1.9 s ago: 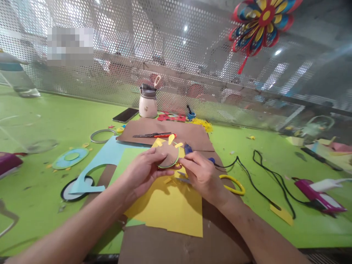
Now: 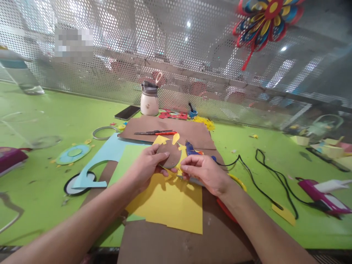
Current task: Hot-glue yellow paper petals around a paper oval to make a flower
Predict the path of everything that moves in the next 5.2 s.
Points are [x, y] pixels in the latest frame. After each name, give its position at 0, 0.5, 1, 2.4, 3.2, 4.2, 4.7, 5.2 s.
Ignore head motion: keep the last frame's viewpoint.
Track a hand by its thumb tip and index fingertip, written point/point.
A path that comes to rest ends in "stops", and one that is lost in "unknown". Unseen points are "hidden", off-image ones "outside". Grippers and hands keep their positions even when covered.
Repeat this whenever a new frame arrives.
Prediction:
small yellow paper petal: [179, 167] [179, 168] [183, 161] [177, 164] [179, 158] stops
left hand: [173, 155]/[174, 153] [174, 156]/[174, 154] [173, 155]/[173, 152] [173, 150]/[166, 146] [173, 153]/[169, 152] [174, 151]/[172, 149] [175, 153]/[171, 152] [174, 153]/[172, 152]
right hand: [180, 168]/[181, 169] [180, 167]/[182, 171] [186, 165]/[184, 169] [179, 166]/[179, 166] [181, 159]/[184, 163] [180, 160]/[183, 165] [180, 160]/[184, 165] [185, 156]/[186, 163]

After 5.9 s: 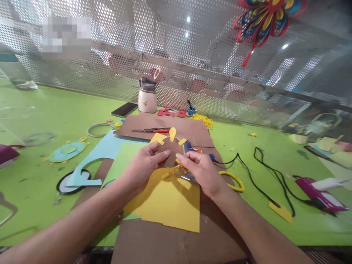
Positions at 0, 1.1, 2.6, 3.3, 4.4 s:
blue and brown paper oval with yellow petals: [172, 152] [171, 153] [179, 175] [182, 152] [183, 151]
left hand: [175, 152]/[170, 152] [176, 152]/[171, 154] [183, 172]/[190, 149] [169, 150]/[177, 157] [178, 155]/[178, 161]
right hand: [179, 156]/[183, 169] [177, 159]/[182, 167] [184, 174]/[178, 167] [189, 152]/[190, 152] [188, 151]/[190, 153]

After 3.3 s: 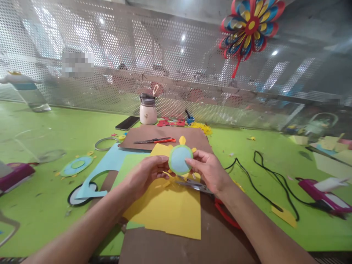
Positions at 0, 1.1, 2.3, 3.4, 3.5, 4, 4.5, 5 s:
left hand: [168, 159]/[176, 165] [177, 164]/[177, 169] [170, 160]/[173, 165] [171, 160]/[173, 164] [170, 159]/[172, 164] [177, 165]/[174, 172] [170, 161]/[171, 165] [170, 166]/[170, 167]

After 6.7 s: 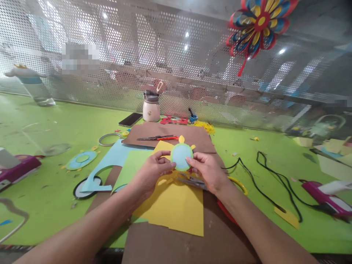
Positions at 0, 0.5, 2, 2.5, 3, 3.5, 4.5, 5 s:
blue and brown paper oval with yellow petals: [181, 157] [180, 157] [168, 153] [155, 148] [157, 148] [159, 149] [162, 150] [170, 158]
small yellow paper strip: hidden hidden hidden [172, 183] [172, 183] [169, 181] [178, 166] [179, 162]
left hand: [178, 163]/[173, 154] [174, 158]/[176, 153] [171, 151]/[170, 149] [160, 146]/[157, 146] [160, 145]/[154, 147] [161, 147]/[158, 147] [165, 151]/[165, 146] [172, 158]/[173, 153]
right hand: [186, 159]/[186, 162] [185, 159]/[186, 162] [173, 171]/[171, 163] [273, 129]/[253, 133] [194, 163]/[191, 161] [172, 181]/[173, 183] [181, 168]/[181, 168] [180, 166]/[179, 166]

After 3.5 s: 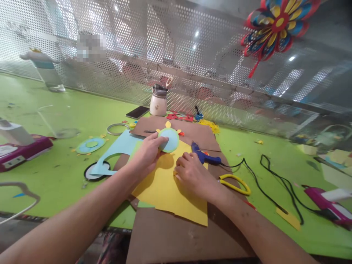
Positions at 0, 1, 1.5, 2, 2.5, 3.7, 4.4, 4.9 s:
blue and brown paper oval with yellow petals: [168, 139] [172, 141] [179, 148] [187, 145] [189, 154] [180, 162] [174, 147] [171, 145]
small yellow paper strip: [175, 172] [187, 157] [188, 153] [196, 148] hidden hidden hidden hidden
left hand: [171, 137]/[168, 138] [175, 141]/[174, 137] [182, 148]/[182, 144] [159, 135]/[162, 132] [179, 153]/[190, 156] [185, 155]/[179, 157] [183, 150]/[180, 146] [179, 146]/[176, 143]
right hand: [178, 172]/[178, 175] [190, 159]/[189, 159] [190, 156]/[187, 157] [199, 150]/[197, 151] [200, 154]/[198, 154] [190, 162]/[186, 165] [211, 148]/[207, 148] [207, 156]/[200, 152]

